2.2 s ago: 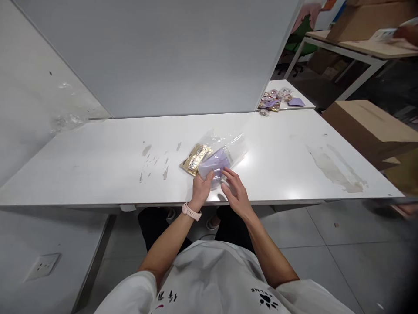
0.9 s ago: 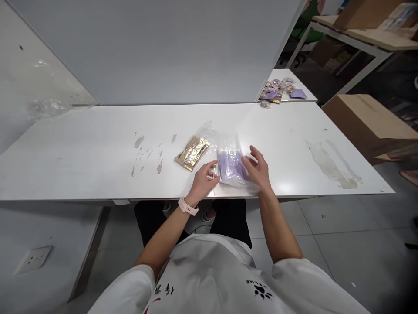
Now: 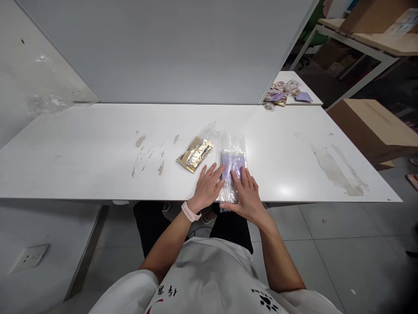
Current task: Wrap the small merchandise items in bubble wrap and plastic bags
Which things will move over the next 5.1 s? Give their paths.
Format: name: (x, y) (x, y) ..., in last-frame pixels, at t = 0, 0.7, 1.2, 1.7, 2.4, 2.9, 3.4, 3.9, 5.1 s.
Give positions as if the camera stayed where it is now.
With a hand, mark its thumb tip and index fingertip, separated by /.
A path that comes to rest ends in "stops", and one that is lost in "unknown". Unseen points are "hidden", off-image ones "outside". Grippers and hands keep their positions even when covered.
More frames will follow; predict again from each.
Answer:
purple and silver foil pouches: (233, 165) (232, 164) (235, 165) (245, 169) (245, 167) (245, 164) (262, 170) (255, 167) (268, 165)
clear plastic wrap sheet: (233, 163) (232, 162) (232, 165) (241, 173) (239, 170) (236, 168) (239, 173) (232, 171) (227, 172)
left hand: (226, 180)/(229, 166) (224, 178)/(222, 158) (236, 183)/(243, 165) (242, 189)/(253, 178) (233, 177)/(226, 154) (239, 182)/(234, 159) (234, 192)/(233, 174) (230, 192)/(229, 173) (219, 190)/(218, 172)
right hand: (220, 202)/(232, 171) (227, 193)/(231, 170) (235, 209)/(246, 166) (265, 181)/(262, 167) (228, 187)/(238, 167) (245, 180)/(241, 160) (268, 172)/(275, 156) (239, 183)/(255, 164) (278, 170)/(279, 152)

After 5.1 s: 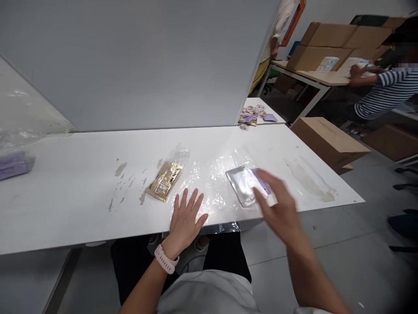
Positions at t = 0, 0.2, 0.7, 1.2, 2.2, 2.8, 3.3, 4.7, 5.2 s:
purple and silver foil pouches: (247, 185) (242, 179) (244, 182) (251, 173) hidden (243, 119) stops
gold foil packets: (165, 180) (165, 180) (165, 180) (165, 180) (165, 180) (165, 180) (158, 178) (201, 174) (202, 177)
clear plastic wrap sheet: (214, 192) (214, 193) (209, 194) (209, 194) (209, 194) (225, 191) hidden hidden hidden
clear plastic wrap sheet: (178, 158) (178, 158) (178, 158) (178, 158) (178, 158) (178, 158) hidden (222, 166) (198, 158)
left hand: (206, 214)/(204, 194) (204, 214)/(203, 194) (211, 208)/(207, 188) (251, 175)/(235, 159) (248, 183)/(244, 169) (253, 190)/(247, 173) unknown
right hand: (255, 188)/(254, 171) (236, 188)/(249, 171) (246, 185)/(252, 176) (252, 178)/(254, 178) unknown

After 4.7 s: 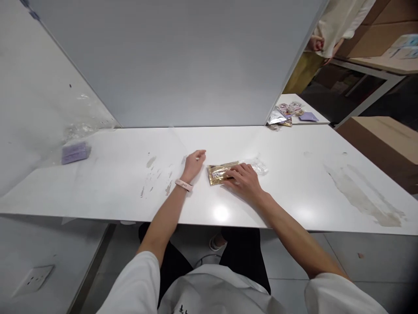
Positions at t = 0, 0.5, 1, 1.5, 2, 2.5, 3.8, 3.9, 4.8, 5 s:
gold foil packets: (223, 173) (223, 177) (225, 179) (225, 179) (226, 179) (227, 180) (225, 168) (226, 169) (236, 172) (240, 167)
clear plastic wrap sheet: (251, 167) (227, 160) (223, 159) (226, 160) (227, 159) (233, 161) (223, 156) (223, 157) (236, 164) (245, 158)
left hand: (203, 156)/(204, 151) (216, 168)/(217, 171) (225, 178)/(220, 175) (227, 178)/(220, 178) (227, 178)/(221, 178) (227, 178)/(221, 177) (229, 177)/(227, 179) stops
right hand: (222, 180)/(226, 178) (235, 172)/(232, 168) (231, 174)/(231, 171) (228, 176)/(233, 182) (231, 172)/(235, 178) (231, 183)/(229, 184) (232, 169)/(234, 162) (233, 168)/(235, 161) (242, 162)/(240, 157) (244, 165)/(248, 150)

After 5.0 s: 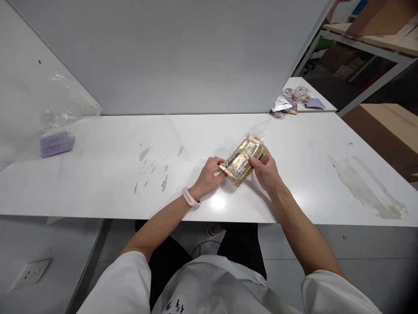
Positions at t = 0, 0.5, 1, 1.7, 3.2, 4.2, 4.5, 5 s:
gold foil packets: (243, 160) (246, 156) (248, 156) (242, 167) (232, 163) (238, 160) stops
clear plastic wrap sheet: (248, 149) (247, 150) (249, 151) (242, 201) (219, 197) (217, 185) stops
left hand: (231, 171)/(231, 174) (227, 171)/(223, 178) (226, 172)/(222, 180) (228, 206)/(215, 211) (208, 165)/(208, 157) (189, 154)/(190, 147) (224, 169)/(221, 151) (226, 175)/(222, 155)
right hand: (249, 159)/(252, 141) (253, 161)/(251, 146) (254, 162)/(251, 152) (245, 161)/(254, 144) (221, 180)/(225, 175) (246, 163)/(243, 158) (236, 170)/(238, 176) (258, 159)/(255, 161)

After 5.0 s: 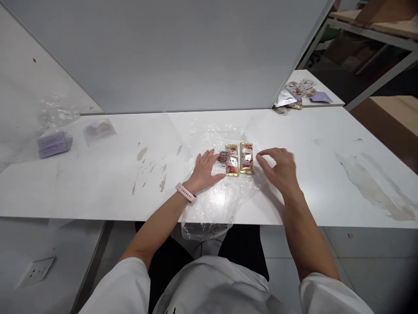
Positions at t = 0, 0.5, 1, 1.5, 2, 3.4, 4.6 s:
gold foil packets: (238, 159) (238, 159) (238, 159) (232, 158) (232, 157) (229, 162) (284, 137)
left hand: (226, 174)/(222, 154) (227, 171)/(227, 152) (225, 174)/(226, 157) (219, 166)/(219, 157) (227, 169)/(228, 159) (220, 166)/(222, 161) (226, 174)/(226, 172)
right hand: (260, 158)/(257, 160) (257, 168)/(266, 179) (248, 180)/(252, 186) (232, 159)/(240, 141) (235, 154)/(233, 147) (226, 168)/(227, 141) (281, 132)/(283, 127)

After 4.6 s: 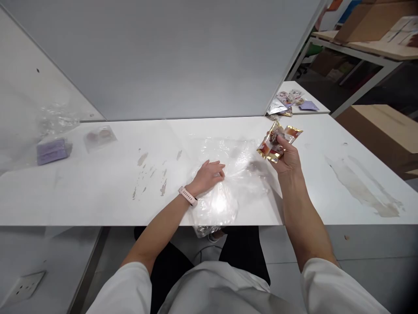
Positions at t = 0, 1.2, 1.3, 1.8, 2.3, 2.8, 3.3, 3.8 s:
gold foil packets: (278, 142) (306, 115) (309, 109) hidden hidden hidden hidden hidden
clear plastic wrap sheet: (222, 185) (211, 162) (212, 159) (216, 159) (218, 159) (218, 158) (217, 158) (210, 159)
flat purple pouch: (308, 106) (308, 106) (308, 106) (308, 106) (308, 106) (303, 99) (275, 106) (275, 106)
left hand: (224, 177)/(225, 176) (205, 162)/(213, 157) (204, 161)/(212, 156) (203, 161)/(211, 153) (204, 161)/(213, 151) (206, 159)/(212, 152) (206, 159)/(212, 152) (200, 156)/(208, 153)
right hand: (274, 137)/(276, 133) (299, 113)/(312, 106) (300, 113)/(324, 108) unknown

